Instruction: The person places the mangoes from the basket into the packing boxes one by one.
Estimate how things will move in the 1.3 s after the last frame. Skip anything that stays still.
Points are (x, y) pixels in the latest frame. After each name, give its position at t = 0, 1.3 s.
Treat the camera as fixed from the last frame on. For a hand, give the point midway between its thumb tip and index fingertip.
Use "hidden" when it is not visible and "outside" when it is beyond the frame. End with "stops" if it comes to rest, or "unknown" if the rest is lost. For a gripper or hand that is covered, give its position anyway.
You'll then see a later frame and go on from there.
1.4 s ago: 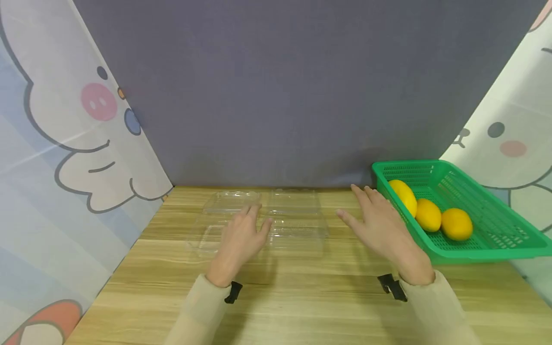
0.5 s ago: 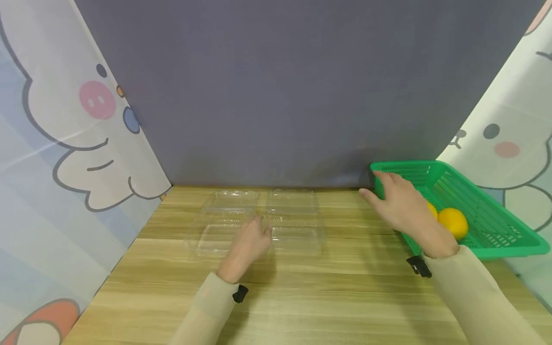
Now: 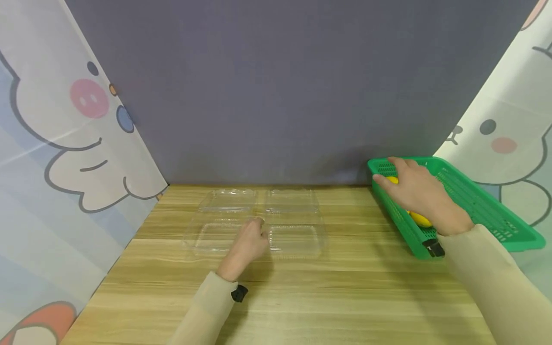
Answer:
right hand: (387, 166) (431, 163)

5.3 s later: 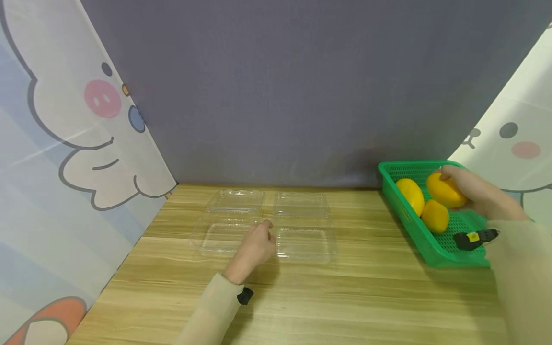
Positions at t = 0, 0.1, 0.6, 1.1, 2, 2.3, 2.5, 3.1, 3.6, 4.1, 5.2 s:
yellow mango: (446, 190) (442, 189) (431, 191) (411, 198) (374, 210) (364, 213) (358, 214) (339, 222) (326, 227) (315, 231) (300, 235)
right hand: (446, 175) (443, 173) (430, 173) (410, 181) (372, 194) (361, 198) (354, 199) (334, 209) (318, 213) (305, 218) (287, 226)

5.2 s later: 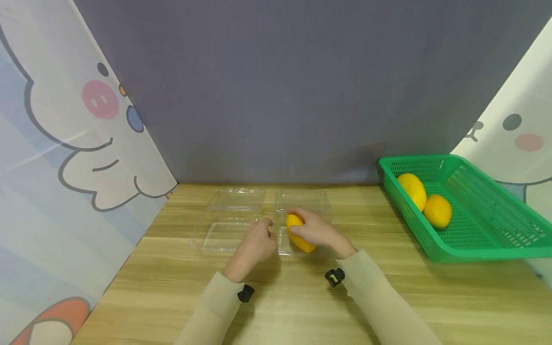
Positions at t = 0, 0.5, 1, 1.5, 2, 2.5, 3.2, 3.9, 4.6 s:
right hand: (287, 224) (284, 225) (282, 230) (281, 236) (280, 235) (286, 227) (312, 206) (347, 181) unknown

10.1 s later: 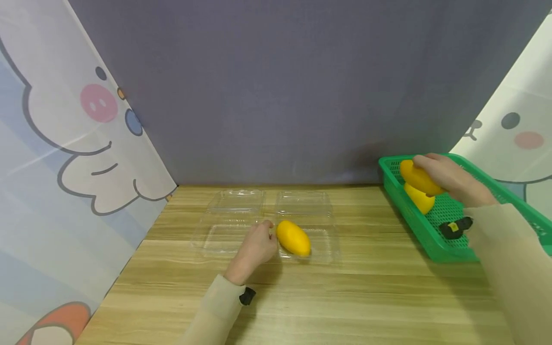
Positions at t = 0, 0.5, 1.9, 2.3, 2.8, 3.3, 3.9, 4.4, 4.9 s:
yellow mango: (421, 177) (406, 180) (347, 209) (334, 215) (322, 222) (318, 229) (316, 232) stops
right hand: (421, 162) (407, 163) (343, 195) (329, 202) (316, 211) (312, 219) (310, 222) (315, 225) (316, 223)

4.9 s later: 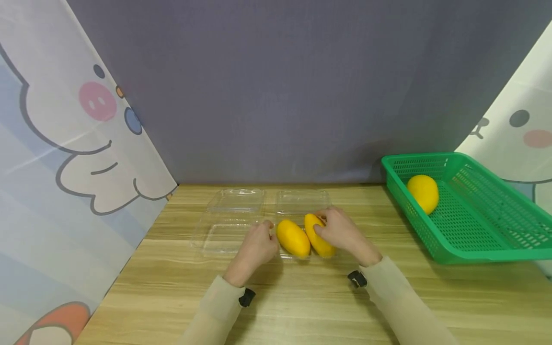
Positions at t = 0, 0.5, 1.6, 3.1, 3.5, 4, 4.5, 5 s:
right hand: (316, 223) (327, 206) (331, 217) (334, 190) (336, 180) (340, 175) (342, 180) (342, 198)

